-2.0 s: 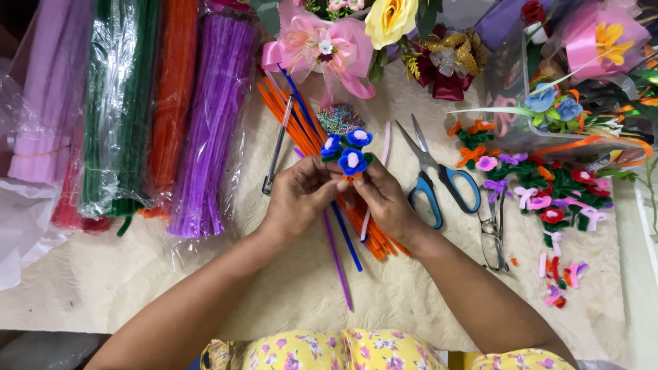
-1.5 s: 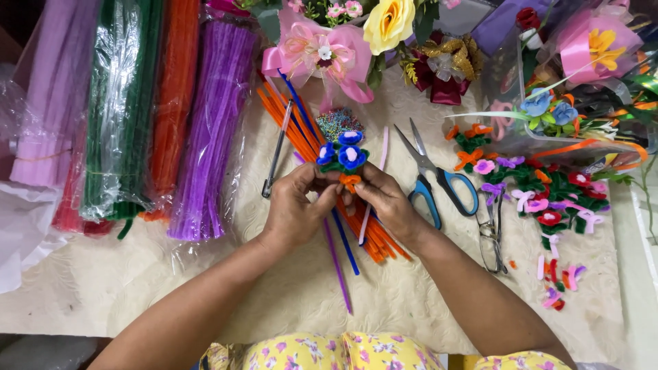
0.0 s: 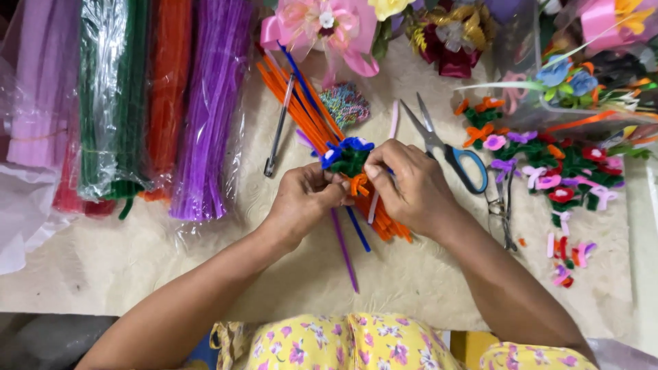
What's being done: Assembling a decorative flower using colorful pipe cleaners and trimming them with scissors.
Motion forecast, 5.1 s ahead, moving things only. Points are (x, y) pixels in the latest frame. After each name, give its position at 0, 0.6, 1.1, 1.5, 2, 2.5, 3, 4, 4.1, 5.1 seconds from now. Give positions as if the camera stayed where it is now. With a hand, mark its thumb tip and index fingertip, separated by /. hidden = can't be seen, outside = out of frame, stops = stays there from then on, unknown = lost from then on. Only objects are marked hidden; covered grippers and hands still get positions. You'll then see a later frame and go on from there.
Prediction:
blue pipe cleaner flower bouquet: (347, 157) (343, 175) (345, 174) (345, 173) (345, 175) (348, 171) (350, 168) (352, 171) (350, 172) (329, 168)
short bent orange pipe cleaner: (358, 185) (344, 204) (343, 200) (344, 199) (343, 200) (347, 198) (349, 196) (355, 196) (354, 197) (351, 187)
left hand: (350, 183)/(352, 186) (341, 203)/(341, 200) (337, 202)/(337, 202) (340, 200)/(341, 197) (337, 199)/(340, 197) (346, 204)/(347, 198) (353, 206)/(347, 192) (353, 196)/(356, 185) (350, 194)/(353, 186) (351, 188)/(348, 185)
right hand: (368, 168)/(367, 167) (355, 202)/(346, 197) (354, 203)/(345, 201) (358, 198)/(343, 198) (355, 200)/(336, 202) (362, 193)/(351, 199) (362, 196)/(354, 191) (355, 188)/(358, 193) (358, 190)/(362, 194) (360, 190)/(360, 199)

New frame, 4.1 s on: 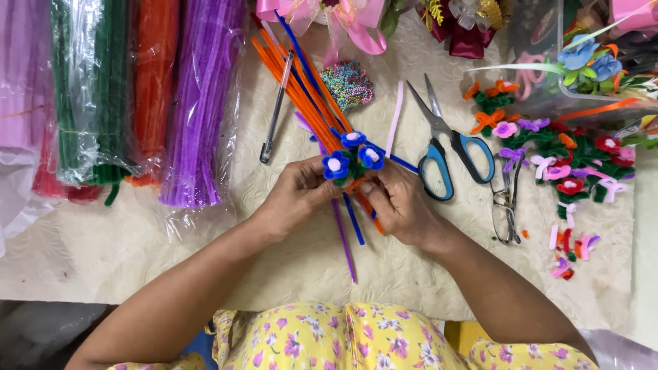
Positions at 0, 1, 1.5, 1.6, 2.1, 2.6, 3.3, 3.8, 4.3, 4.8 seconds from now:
blue pipe cleaner flower bouquet: (352, 158) (330, 153) (322, 156) (322, 156) (332, 159) (339, 158) (343, 162) (345, 167) (350, 168) (331, 162)
short bent orange pipe cleaner: (355, 185) (352, 174) (350, 181) (351, 181) (354, 179) (356, 183) (360, 176) (362, 170) (358, 176) (353, 181)
left hand: (350, 181)/(354, 173) (352, 176)/(349, 172) (351, 177)/(340, 160) (352, 180)/(342, 161) (347, 185)/(340, 175) (347, 181)/(348, 170) (350, 185)/(353, 175) (351, 188)/(351, 174) (353, 193)/(355, 177) (351, 185)/(348, 162)
right hand: (360, 178)/(363, 182) (362, 178)/(361, 187) (353, 185)/(355, 194) (357, 184)/(359, 193) (357, 185)/(357, 181) (351, 188)/(356, 181) (366, 186)/(363, 192) (359, 188)/(363, 195) (368, 182)/(363, 190) (360, 182)/(357, 187)

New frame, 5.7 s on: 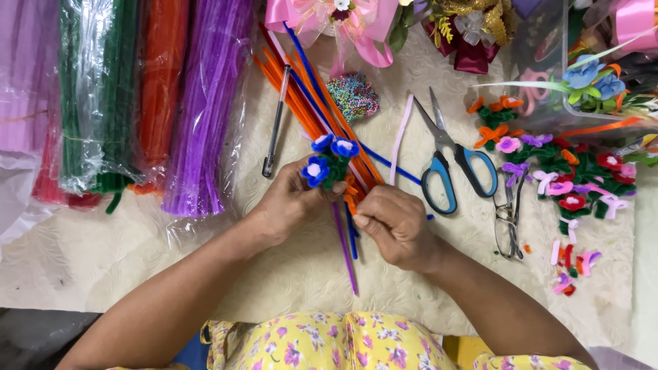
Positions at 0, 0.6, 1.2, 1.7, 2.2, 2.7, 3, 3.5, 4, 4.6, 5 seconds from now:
blue pipe cleaner flower bouquet: (329, 161) (325, 154) (317, 164) (273, 108) (270, 104) (283, 107) (296, 104) (306, 81) (331, 113) (344, 111) (341, 113)
short bent orange pipe cleaner: (351, 197) (350, 180) (348, 189) (391, 124) (354, 122) (379, 120) stops
left hand: (344, 187)/(342, 175) (341, 174)/(339, 168) (342, 184)/(341, 165) (289, 130)/(293, 122) (279, 130)/(272, 115) (285, 138)/(269, 122) (301, 137)/(292, 126) (313, 117)/(298, 97) (333, 146)/(323, 133) (324, 134)/(338, 144) (339, 152)/(342, 158)
right hand: (354, 211)/(353, 223) (372, 182)/(371, 194) (352, 203)/(351, 211) (411, 151)/(408, 147) (343, 162)/(341, 149) (343, 145)/(349, 138) (354, 141)/(351, 133) (359, 138)/(358, 131) (335, 143)/(322, 124) (343, 132)/(352, 129) (344, 139)/(348, 138)

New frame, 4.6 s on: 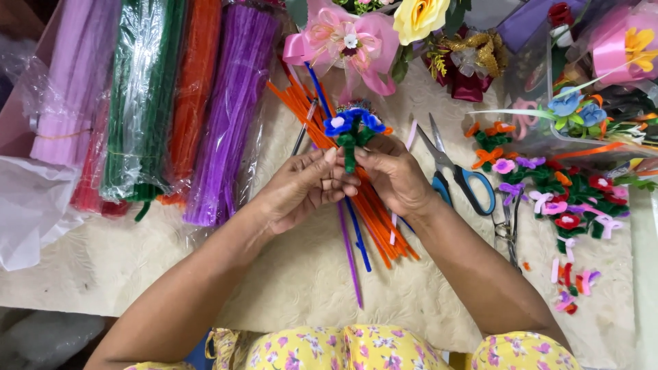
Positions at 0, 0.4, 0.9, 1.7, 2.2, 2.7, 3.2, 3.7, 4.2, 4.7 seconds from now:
blue pipe cleaner flower bouquet: (352, 132) (349, 134) (352, 131) (340, 142) (334, 144) (334, 149) (339, 151) (344, 157) (346, 157) (286, 108)
left hand: (334, 151)/(346, 161) (347, 168)/(349, 174) (351, 169)/(354, 167) (341, 165)/(339, 147) (336, 155)/(330, 147) (334, 159)/(330, 157) (332, 161)/(328, 162) (333, 163)/(334, 167) (337, 167)/(335, 169) (299, 126)/(300, 124)
right hand: (351, 150)/(359, 147) (351, 157)/(355, 156) (345, 152)/(356, 151) (343, 154)/(342, 137) (379, 138)/(368, 117) (356, 160)/(340, 150) (352, 166)/(342, 150) (361, 162)/(343, 150) (367, 154)/(344, 147) (361, 145)/(352, 140)

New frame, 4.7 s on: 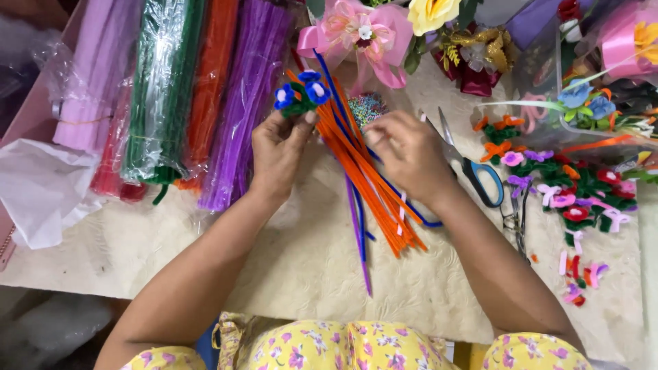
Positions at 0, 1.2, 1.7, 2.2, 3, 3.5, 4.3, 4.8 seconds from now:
blue pipe cleaner flower bouquet: (301, 97) (357, 131) (349, 123) (335, 106) (348, 120) (348, 123) (354, 133) (359, 131)
long orange pipe cleaner: hidden (381, 146) (374, 148) (381, 144) (372, 155) (360, 170) (358, 176) (390, 227)
left hand: (314, 115)/(315, 113) (353, 153)/(348, 139) (345, 145)/(340, 136) (331, 127)/(328, 120) (336, 135)/(334, 123) (340, 139)/(334, 129) (342, 144)/(338, 134) (346, 147)/(336, 138)
right hand: (374, 133)/(366, 130) (383, 151)/(378, 146) (383, 152)/(376, 152) (390, 145)/(382, 145) (376, 166)/(367, 166) (362, 180)/(350, 163) (360, 184)/(349, 167) (360, 177)/(355, 166)

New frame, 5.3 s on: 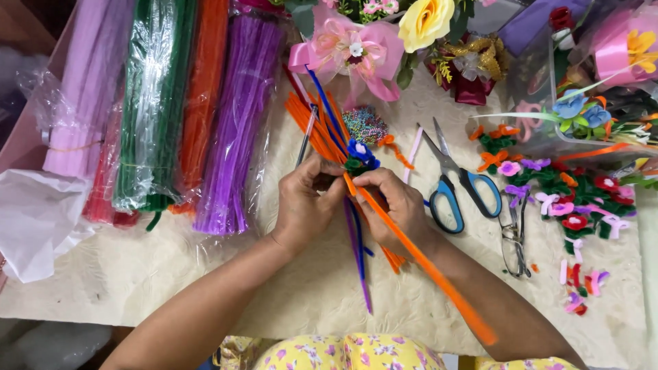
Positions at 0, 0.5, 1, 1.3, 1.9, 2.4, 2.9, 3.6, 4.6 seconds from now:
blue pipe cleaner flower bouquet: (360, 158) (363, 158) (365, 157) (367, 160) (366, 165) (364, 169) (357, 166) (359, 170) (364, 172)
long orange pipe cleaner: (413, 250) (413, 248) (419, 252) (423, 264) (430, 263) (436, 267) (442, 256) (423, 273) (454, 271)
left hand: (344, 179)/(343, 172) (346, 179)/(345, 172) (354, 179)/(347, 169) (356, 182)/(348, 172) (366, 190)/(364, 170) (353, 186)/(359, 180) (353, 184)/(354, 180) (362, 189)/(363, 186) (360, 195)/(360, 189)
right hand: (358, 190)/(355, 179) (358, 188)/(355, 179) (365, 186)/(363, 178) (360, 195)/(359, 178) (370, 189)/(372, 186) (368, 194)/(369, 188) (368, 187)/(369, 179) (358, 194)/(370, 188) (368, 192)/(377, 189)

